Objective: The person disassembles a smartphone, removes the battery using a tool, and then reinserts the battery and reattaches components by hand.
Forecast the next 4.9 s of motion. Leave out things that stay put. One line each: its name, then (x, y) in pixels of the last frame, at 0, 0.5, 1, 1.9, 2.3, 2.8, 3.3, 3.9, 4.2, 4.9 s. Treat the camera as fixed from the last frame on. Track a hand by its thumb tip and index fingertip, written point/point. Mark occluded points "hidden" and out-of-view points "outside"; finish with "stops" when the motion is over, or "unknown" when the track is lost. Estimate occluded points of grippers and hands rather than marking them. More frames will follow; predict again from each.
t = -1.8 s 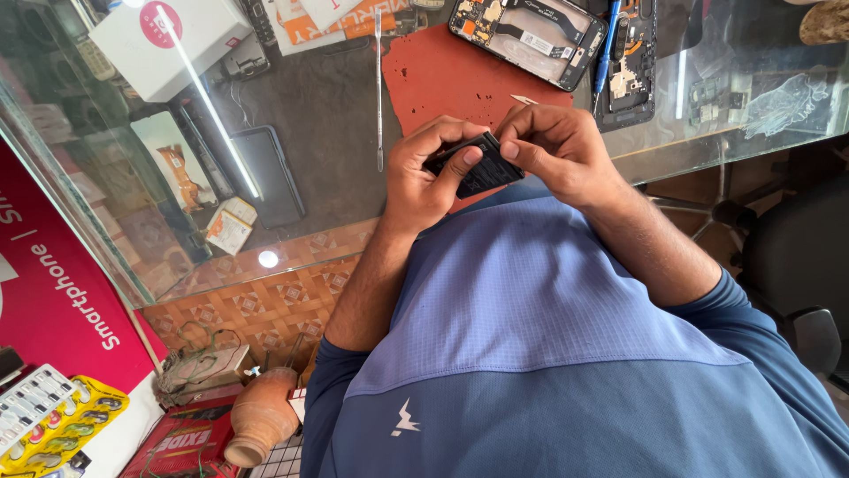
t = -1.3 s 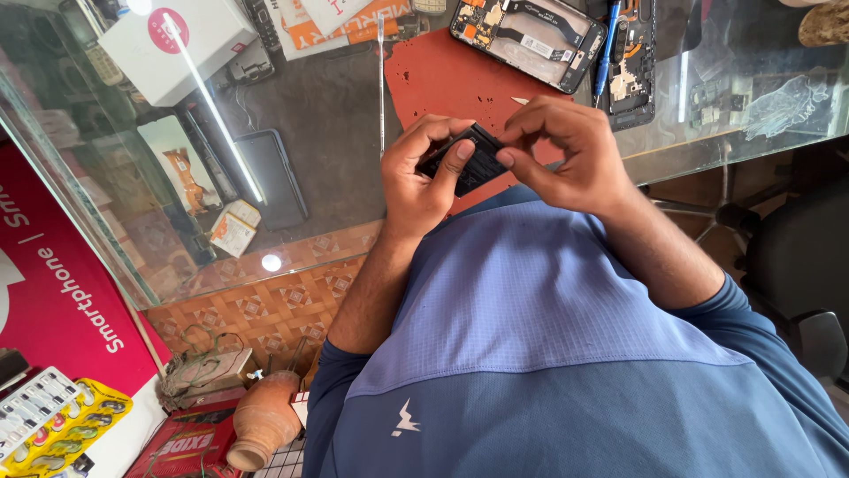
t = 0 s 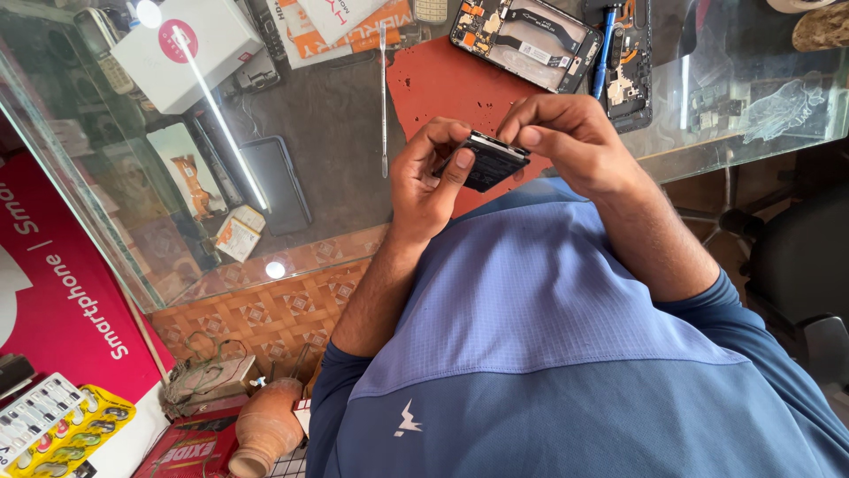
black phone battery: (488, 162) (493, 172) (495, 184) (504, 183) (507, 189) (505, 185) (511, 191) (502, 178) (510, 154) (508, 145)
left hand: (467, 154)/(468, 139) (484, 157)/(484, 152) (486, 177)/(481, 172) (506, 174)/(502, 154) (499, 167)/(499, 157) (478, 161)/(491, 163) (487, 169)/(483, 170) (473, 157)/(467, 148) (491, 165)/(486, 148) (498, 164)/(489, 142)
right hand: (526, 139)/(516, 147) (520, 144)/(518, 147) (533, 181)/(530, 161) (532, 153)/(531, 160) (546, 145)/(529, 155) (538, 141)/(533, 151) (551, 139)/(537, 155) (533, 184)/(518, 163) (531, 155)/(528, 149) (523, 143)/(523, 135)

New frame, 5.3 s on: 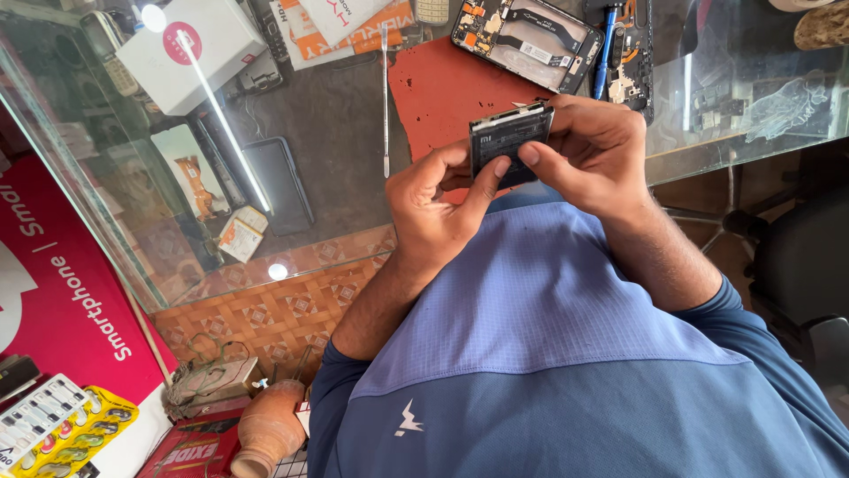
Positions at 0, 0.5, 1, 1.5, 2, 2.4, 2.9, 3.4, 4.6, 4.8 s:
black phone battery: (509, 147) (498, 169) (498, 164) (503, 189) (501, 184) (503, 173) (505, 171) (512, 180) stops
left hand: (499, 165)/(488, 148) (472, 155)/(473, 140) (469, 155)/(472, 141) (476, 165)/(480, 153) (471, 162)/(469, 158) (485, 159)/(483, 131) (498, 154)/(492, 144) (499, 166)/(495, 150) stops
right hand: (528, 144)/(530, 140) (525, 165)/(518, 155) (571, 129)/(517, 134) (563, 152)/(540, 151) (601, 119)/(559, 110) (542, 140)/(533, 117) (535, 140)/(532, 134) (543, 138)/(534, 144) (546, 159)/(541, 152) (547, 154)/(542, 149)

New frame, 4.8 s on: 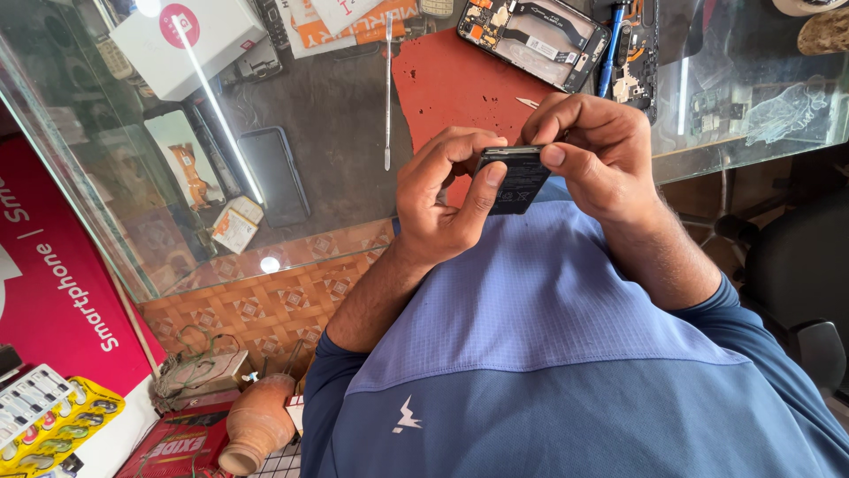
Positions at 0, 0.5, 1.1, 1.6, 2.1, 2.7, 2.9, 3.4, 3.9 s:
black phone battery: (512, 179) (514, 183) (521, 187) (513, 189) (512, 178) (494, 170) (494, 172) (481, 166) (461, 142)
left hand: (498, 165)/(497, 146) (502, 167)/(496, 151) (514, 178)/(503, 169) (505, 175)/(499, 162) (502, 165)/(499, 146) (505, 161)/(508, 122) (507, 161)/(508, 120) (496, 143)/(494, 138) (440, 102)/(443, 91)
right hand: (549, 151)/(545, 146) (552, 151)/(542, 149) (552, 157)/(542, 160) (545, 154)/(546, 152) (564, 146)/(542, 135) (536, 154)/(525, 149) (530, 157)/(526, 152) (515, 159)/(515, 155) (535, 115)/(543, 80)

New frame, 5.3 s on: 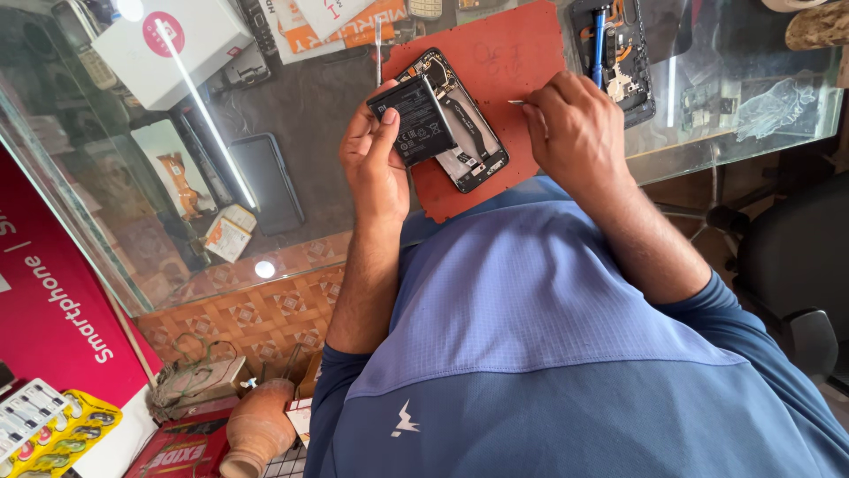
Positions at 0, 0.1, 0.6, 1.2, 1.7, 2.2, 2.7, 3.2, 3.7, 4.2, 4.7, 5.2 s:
black phone battery: (413, 121) (415, 120) (429, 125) (453, 125) (473, 128) (524, 62) (528, 63) (510, 73) (473, 115) (471, 116) (474, 131) (470, 130)
opened smartphone body: (454, 122) (454, 122) (454, 122) (454, 122) (454, 122) (454, 122) (457, 111) (456, 109) (458, 115) (468, 108) (469, 116) (464, 117)
left hand: (392, 114)/(391, 87) (394, 110)/(393, 84) (412, 108)/(413, 92) (425, 111)/(426, 101) (439, 119)/(441, 110) (454, 145)/(433, 116) (499, 142)/(468, 107) (513, 169)/(493, 142) (427, 138)/(413, 118) (456, 129)/(425, 92) (446, 101)/(447, 81) (445, 97)/(447, 76)
right hand: (528, 107)/(535, 103) (529, 106)/(537, 105) (530, 95)/(546, 95) (723, 57)/(722, 47) (493, 132)/(487, 122) (532, 77)/(538, 72) (536, 76)/(542, 73) (522, 89)/(524, 65) (500, 123)/(498, 100) (494, 126)/(504, 96) (498, 140)/(510, 120) (513, 128)/(511, 119)

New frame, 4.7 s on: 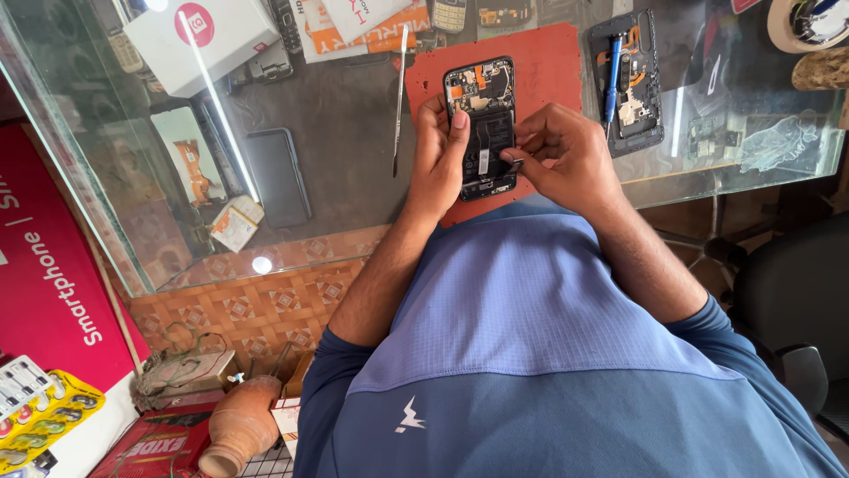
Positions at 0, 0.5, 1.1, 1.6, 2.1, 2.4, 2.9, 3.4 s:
black phone battery: (486, 143) (481, 142) (482, 151) (495, 154) (494, 160) (497, 163) stops
opened smartphone body: (482, 129) (477, 129) (480, 134) (493, 137) (495, 143) (500, 144) stops
left hand: (461, 112)/(463, 93) (460, 108)/(463, 89) (465, 115)/(465, 92) (462, 132)/(478, 95) (507, 147)/(474, 90) (510, 149)/(482, 94) (510, 154)/(485, 100) (495, 149)/(488, 105)
right hand: (507, 154)/(521, 136) (523, 144)/(522, 135) (508, 148)/(504, 139) (532, 137)/(521, 127) (523, 130)/(522, 133) (518, 128)/(526, 137) (518, 137)/(510, 123) (520, 134)/(511, 120)

